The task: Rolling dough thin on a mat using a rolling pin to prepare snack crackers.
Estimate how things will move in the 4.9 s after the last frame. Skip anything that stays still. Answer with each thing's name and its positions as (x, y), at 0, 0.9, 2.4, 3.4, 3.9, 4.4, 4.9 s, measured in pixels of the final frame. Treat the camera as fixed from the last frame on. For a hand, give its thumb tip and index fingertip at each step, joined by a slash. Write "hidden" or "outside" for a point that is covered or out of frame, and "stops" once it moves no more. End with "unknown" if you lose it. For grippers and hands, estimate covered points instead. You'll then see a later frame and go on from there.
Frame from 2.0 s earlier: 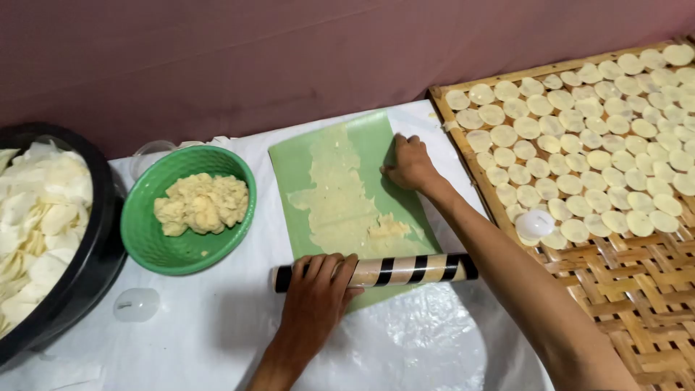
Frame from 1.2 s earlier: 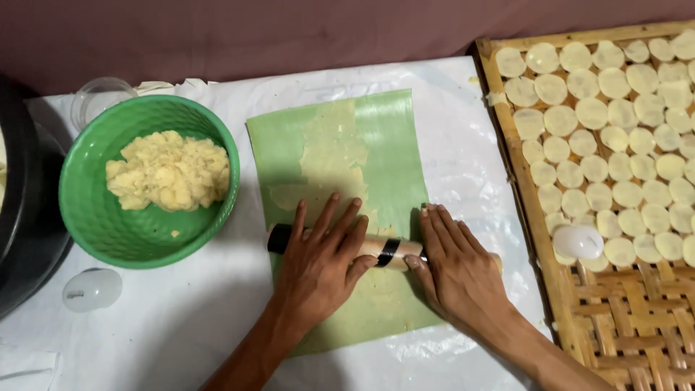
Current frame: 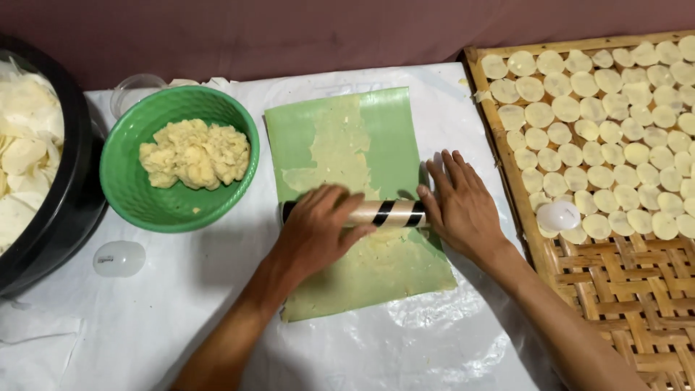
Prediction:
black-striped rolling pin: (380, 213) (380, 226) (379, 278) (364, 255) (376, 230) (391, 272) (384, 249)
left hand: (370, 229)/(364, 197) (367, 215)/(351, 180) (345, 282)/(355, 263) (333, 258)/(348, 239) (372, 219)/(351, 184) (374, 291)/(364, 249) (339, 264)/(358, 236)
right hand: (417, 190)/(427, 164) (418, 220)/(420, 181) (404, 221)/(399, 207) (422, 252)/(419, 231) (409, 216)/(413, 180) (425, 299)/(429, 255) (437, 288)/(418, 238)

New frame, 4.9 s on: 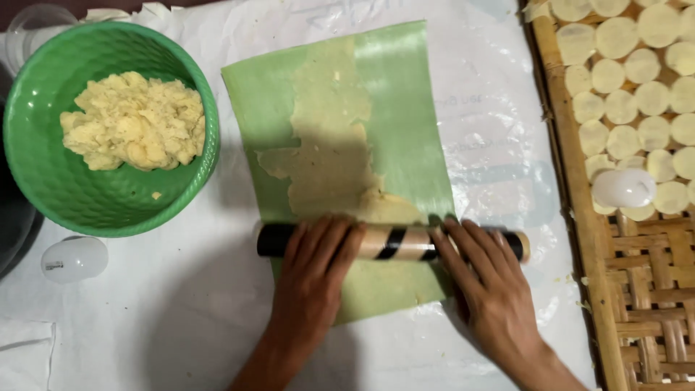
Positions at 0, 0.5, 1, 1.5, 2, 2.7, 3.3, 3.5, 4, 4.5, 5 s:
black-striped rolling pin: (393, 242) (401, 255) (397, 255) (393, 224) (404, 224) (410, 149) (410, 200) (412, 194) (401, 181) (403, 174) (426, 228)
left hand: (337, 260)/(361, 228) (384, 278)/(366, 231) (382, 277)/(362, 228) (390, 205)/(361, 143) (361, 256)/(349, 209) (392, 97)/(364, 33) (387, 213)/(359, 154) (389, 205)/(363, 143) (373, 101)/(332, 50) (367, 131)/(325, 86) (409, 257)/(382, 207)
right hand: (456, 285)/(437, 232) (441, 276)/(441, 234) (431, 289)/(441, 241) (417, 217)/(432, 160) (437, 255)/(433, 203) (424, 91)/(441, 39) (403, 210)/(426, 151) (403, 198)/(427, 139) (404, 177)/(408, 125) (395, 132)/(403, 77) (449, 255)/(444, 203)

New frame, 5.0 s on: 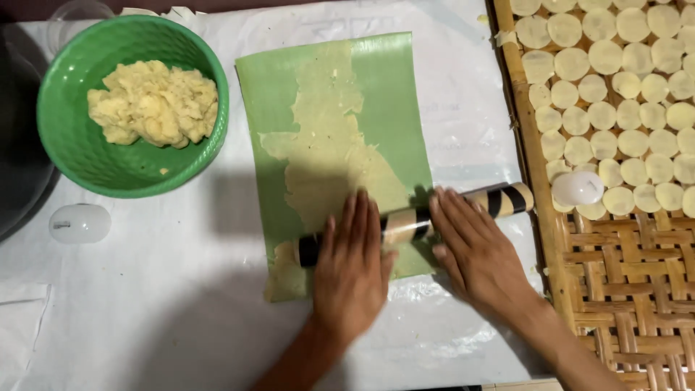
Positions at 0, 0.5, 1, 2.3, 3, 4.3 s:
black-striped rolling pin: (415, 224) (413, 227) (422, 237) (304, 174) (304, 172) (289, 151)
left hand: (397, 251)/(375, 202) (401, 239)/(371, 190) (415, 279)/(392, 225) (293, 195)/(275, 169) (287, 195)/(270, 167) (279, 177)/(252, 148)
right hand: (435, 249)/(432, 201) (428, 243)/(426, 193) (446, 260)/(445, 215) (257, 98)/(252, 71) (237, 104)/(252, 115) (356, 220)/(329, 200)

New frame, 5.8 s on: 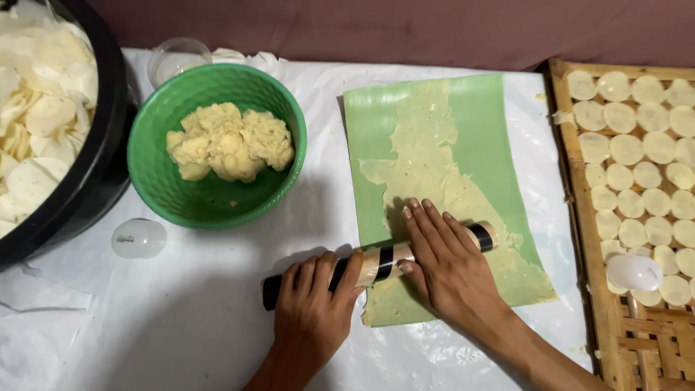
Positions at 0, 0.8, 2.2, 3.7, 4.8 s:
black-striped rolling pin: (380, 264) (381, 251) (382, 235) (387, 267) (373, 219)
left hand: (360, 279)/(358, 253) (369, 244)/(343, 205) (357, 211)/(335, 166) (368, 256)/(345, 212) (361, 241)/(347, 211)
right hand: (401, 261)/(406, 212) (393, 221)/(398, 172) (396, 201)/(402, 155) (399, 239)/(398, 187) (386, 184)/(395, 137)

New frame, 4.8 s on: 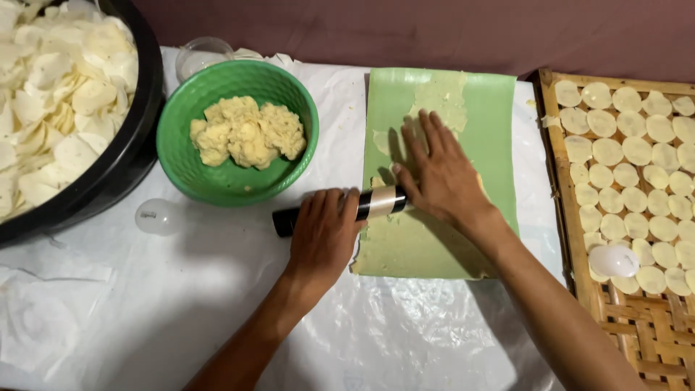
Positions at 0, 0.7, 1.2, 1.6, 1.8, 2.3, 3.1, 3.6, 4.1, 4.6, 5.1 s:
black-striped rolling pin: (378, 202) (377, 219) (376, 224) (396, 257) (400, 239) (406, 225) (406, 235) (395, 226) (393, 211) (397, 246) (398, 243)
left hand: (366, 222)/(355, 193) (367, 222)/(352, 187) (361, 247)/(354, 207) (379, 268)/(370, 231) (383, 233)/(373, 195) (388, 199)/(377, 161) (397, 227)/(378, 185) (391, 215)/(368, 168) (388, 174)/(363, 134) (384, 264)/(379, 222) (386, 262)/(381, 230)
right hand: (391, 171)/(402, 130) (405, 223)/(408, 181) (400, 204)/(410, 165) (422, 265)/(428, 226) (422, 237)/(429, 197) (425, 204)/(425, 165) (425, 230)/(430, 187) (407, 220)/(417, 174) (404, 173)/(418, 141) (466, 296)/(465, 261) (481, 283)/(485, 271)

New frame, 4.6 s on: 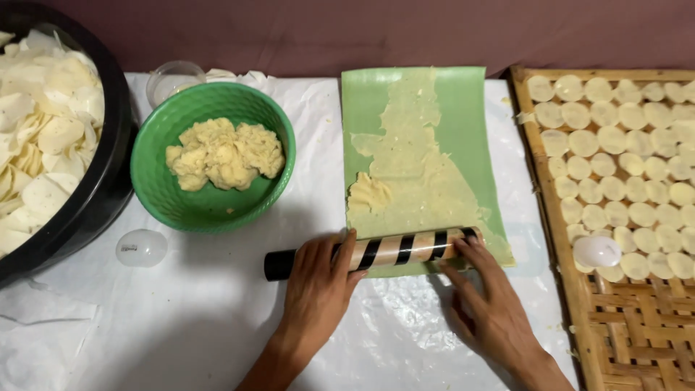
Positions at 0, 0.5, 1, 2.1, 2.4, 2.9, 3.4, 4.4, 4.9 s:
black-striped rolling pin: (375, 253) (375, 250) (374, 240) (332, 234) (371, 251) (371, 251) (374, 259) (380, 242) (373, 255)
green leaf mat: (419, 172) (418, 170) (435, 210) (433, 201) stops
thin dough sheet: (415, 176) (411, 172) (431, 201) (422, 196) stops
small lump of dough: (369, 193) (369, 193) (369, 193) (381, 245) (378, 234) (374, 215) stops
left hand: (365, 272)/(353, 232) (366, 271)/(356, 240) (364, 263)/(356, 230) (323, 270)/(305, 244) (365, 279)/(353, 240) (365, 272)/(357, 239) (367, 279)/(349, 254) (378, 244)/(353, 209) (378, 268)/(355, 226)
right hand: (450, 295)/(443, 261) (463, 280)/(465, 267) (467, 338)/(472, 318) (395, 282)/(382, 258) (406, 300)/(378, 273) (403, 243)/(400, 202) (400, 244)/(396, 197) (405, 229)/(400, 190) (397, 241)/(397, 199)

